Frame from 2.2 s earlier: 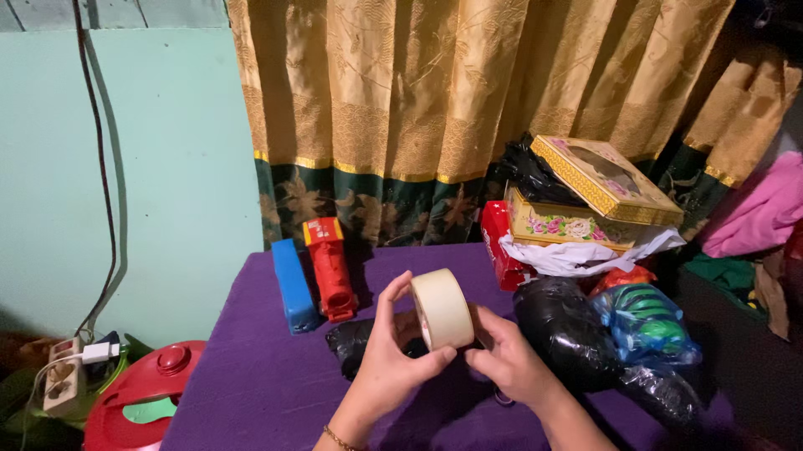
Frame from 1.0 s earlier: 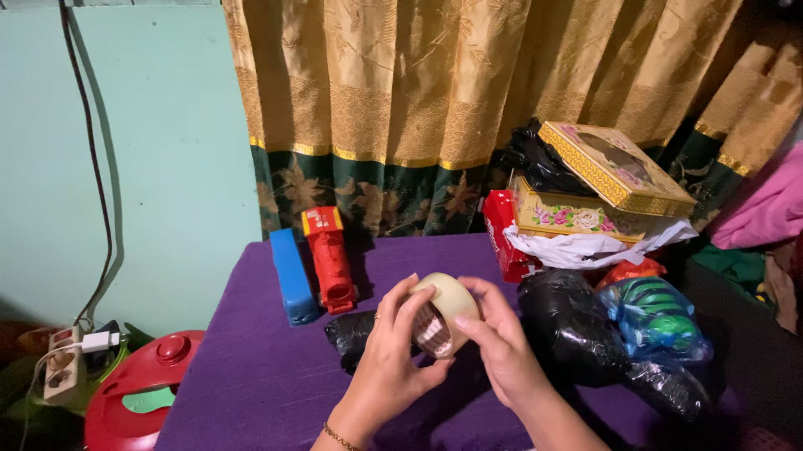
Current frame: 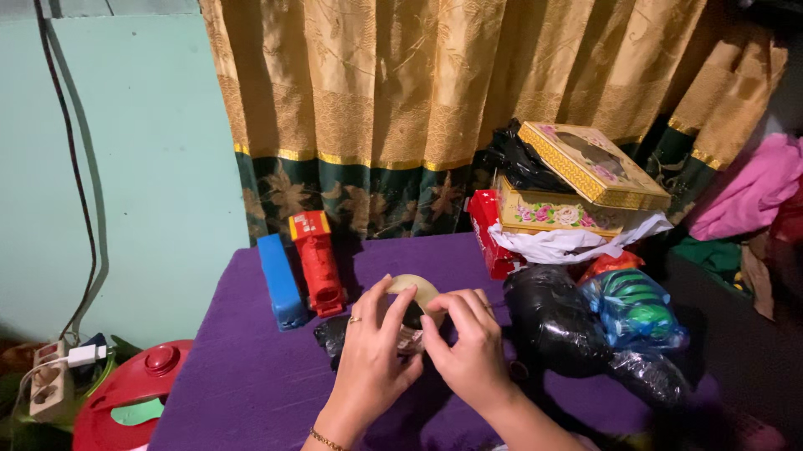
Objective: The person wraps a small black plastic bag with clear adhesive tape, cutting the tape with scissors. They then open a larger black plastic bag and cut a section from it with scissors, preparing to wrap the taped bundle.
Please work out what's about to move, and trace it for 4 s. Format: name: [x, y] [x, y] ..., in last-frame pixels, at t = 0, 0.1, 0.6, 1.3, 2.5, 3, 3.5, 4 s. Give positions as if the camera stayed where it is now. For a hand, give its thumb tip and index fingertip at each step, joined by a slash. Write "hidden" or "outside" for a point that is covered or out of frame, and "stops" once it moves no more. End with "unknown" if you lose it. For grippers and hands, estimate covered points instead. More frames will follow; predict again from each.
left hand: [414, 357]/[408, 287] [414, 355]/[406, 286] [411, 354]/[392, 280] [415, 362]/[406, 289] [415, 366]/[404, 289] [412, 372]/[406, 293] stops
right hand: [428, 317]/[435, 308] [425, 315]/[431, 307] [425, 332]/[424, 305] [422, 317]/[425, 308] [434, 323]/[424, 306] [429, 331]/[433, 322] stops

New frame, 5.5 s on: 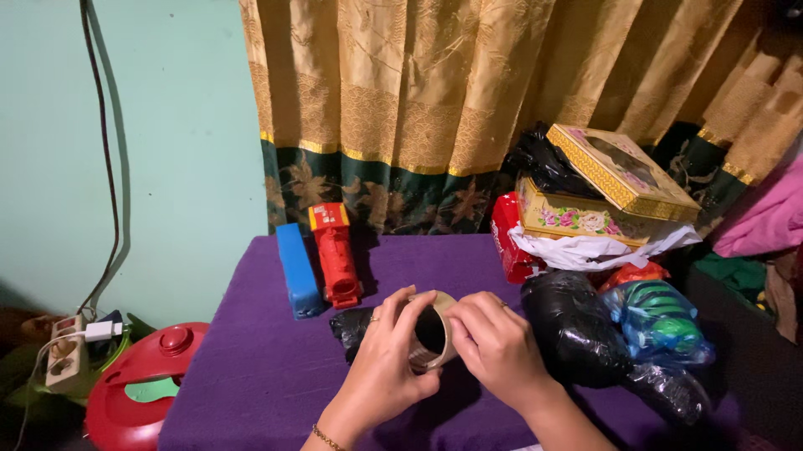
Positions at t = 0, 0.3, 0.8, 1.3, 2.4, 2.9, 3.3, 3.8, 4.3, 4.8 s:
roll of clear adhesive tape: [432, 331] [434, 332] [443, 332] [451, 340] [488, 372] [481, 383] [469, 381] [465, 382] [457, 383] [452, 381]
small black plastic bundle: [353, 330] [353, 330] [353, 330] [353, 330] [399, 328] [405, 331] [402, 336] [398, 337] [396, 333] [386, 336]
left hand: [433, 372]/[429, 292] [439, 374]/[429, 289] [443, 371]/[426, 286] [459, 379]/[436, 295] [381, 351]/[364, 318] [377, 339]/[362, 315] [385, 391]/[380, 319] [360, 365]/[366, 321] [356, 356]/[370, 336] [369, 377]/[373, 356]
right hand: [458, 322]/[457, 313] [458, 315]/[462, 309] [475, 304]/[469, 276] [466, 318]/[469, 314] [478, 317]/[481, 323] [462, 331]/[465, 334] [447, 329]/[452, 333] [441, 331]/[446, 334] [433, 334]/[435, 334] [422, 328]/[423, 327]

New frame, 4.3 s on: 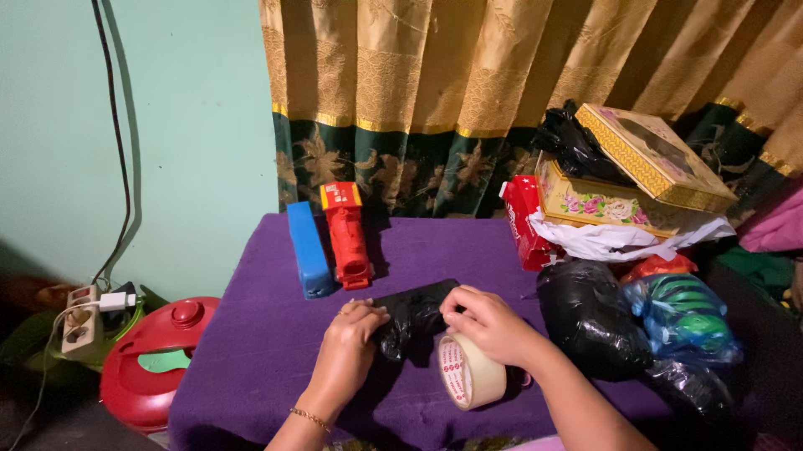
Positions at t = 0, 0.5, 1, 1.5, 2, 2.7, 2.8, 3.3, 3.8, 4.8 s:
roll of clear adhesive tape: [472, 370] [467, 367] [465, 368] [466, 367] [462, 380] [456, 380] [457, 382] [429, 375] [411, 362] [417, 365]
small black plastic bundle: [410, 317] [401, 319] [403, 317] [402, 316] [407, 316] [404, 319] [403, 320] [391, 317] [376, 321] [377, 319]
left hand: [368, 338]/[384, 318] [382, 359]/[386, 339] [390, 357]/[381, 344] [379, 343]/[368, 290] [395, 328]/[383, 319] [389, 354]/[392, 335] [386, 356]/[391, 339] [386, 368]/[391, 348] [390, 370]/[392, 350] [433, 412]/[402, 374]
right hand: [448, 318]/[450, 318] [437, 312]/[438, 311] [436, 312]/[440, 314] [437, 312]/[435, 310] [443, 318]/[442, 322] [434, 320]/[437, 324] [435, 321]/[436, 325] [408, 323]/[410, 319] [384, 312]/[388, 308] [395, 310]/[400, 308]

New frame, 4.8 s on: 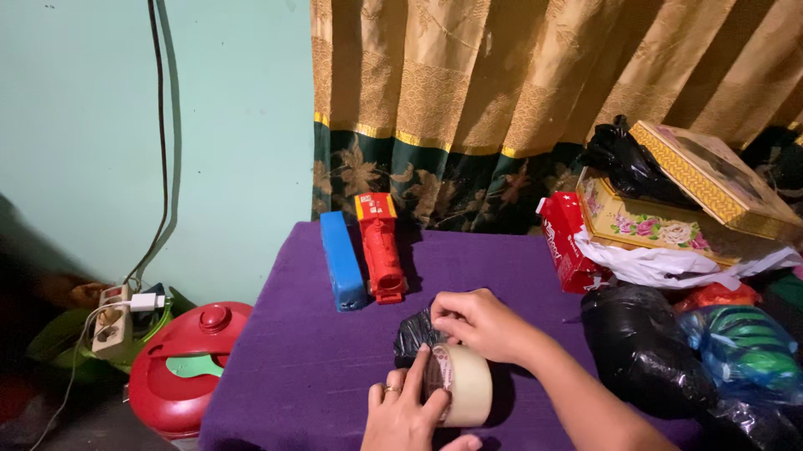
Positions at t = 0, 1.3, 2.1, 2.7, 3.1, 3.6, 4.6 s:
small black plastic bundle: [422, 335] [421, 336] [424, 335] [430, 336] [428, 335] [460, 319] [455, 317]
left hand: [473, 436]/[440, 392] [469, 408]/[457, 410] [419, 368]/[400, 322] [422, 364]/[406, 311] [425, 362]/[406, 312] [418, 366]/[405, 312] [424, 358]/[406, 313]
right hand: [437, 325]/[442, 324] [415, 317]/[420, 312] [413, 318]/[419, 304] [413, 321]/[420, 307] [426, 314]/[430, 297] [435, 385]/[447, 342] [434, 394]/[443, 337]

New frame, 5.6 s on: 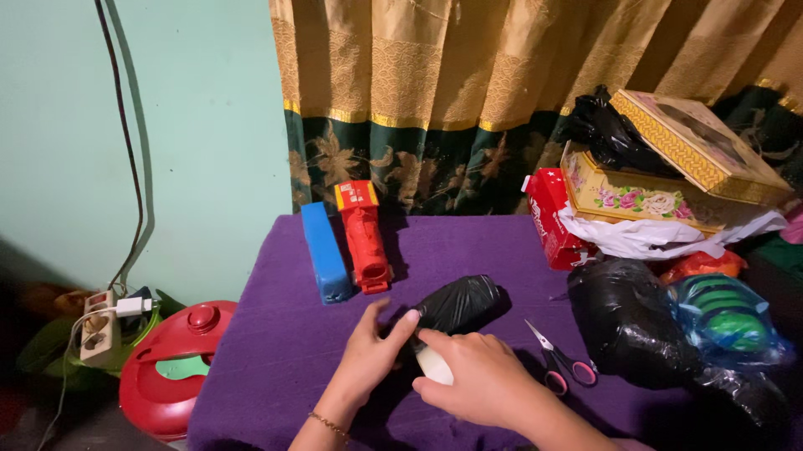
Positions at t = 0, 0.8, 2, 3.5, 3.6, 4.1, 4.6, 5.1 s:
roll of clear adhesive tape: [439, 372] [451, 378] [453, 386] [453, 394] stops
scissors with black and pink handles: [558, 358] [558, 358] [558, 358] [528, 330] [513, 334] [485, 336] [473, 347] [468, 349]
left hand: [410, 316]/[397, 307] [425, 307]/[410, 284] [414, 304]/[392, 273] [436, 365]/[409, 352] [434, 370]/[408, 354] [437, 381]/[406, 348] [440, 390]/[421, 346] [441, 392]/[420, 346]
right hand: [420, 388]/[422, 333] [429, 378]/[437, 334] [445, 383]/[444, 336] [548, 355]/[531, 326] [537, 362]/[522, 342] [511, 347]/[504, 351] [499, 355]/[488, 363] [492, 360]/[480, 366]

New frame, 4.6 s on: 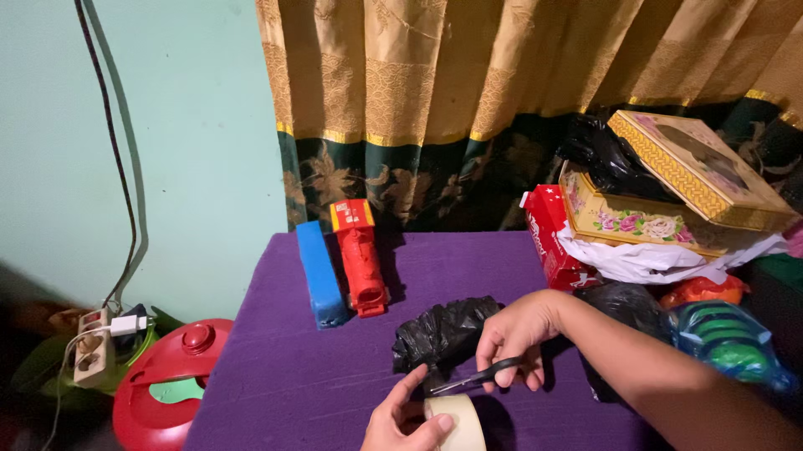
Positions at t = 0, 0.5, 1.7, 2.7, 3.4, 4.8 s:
roll of clear adhesive tape: [452, 426] [452, 426] [460, 430] [516, 379] [527, 370] [541, 358]
small black plastic bundle: [445, 333] [445, 333] [445, 333] [454, 328] [459, 323] [450, 345]
scissors with black and pink handles: [477, 377] [472, 380] [525, 364] hidden hidden [595, 400]
left hand: [443, 418]/[423, 368] [444, 421]/[422, 368] [450, 412]/[424, 363] [424, 368]/[425, 354] [421, 346]/[392, 326] [389, 369]/[409, 315]
right hand: [504, 383]/[493, 389] [497, 389]/[484, 393] [567, 384]/[536, 347] [510, 402]/[512, 338] [514, 398]/[526, 325] [530, 411]/[564, 330]

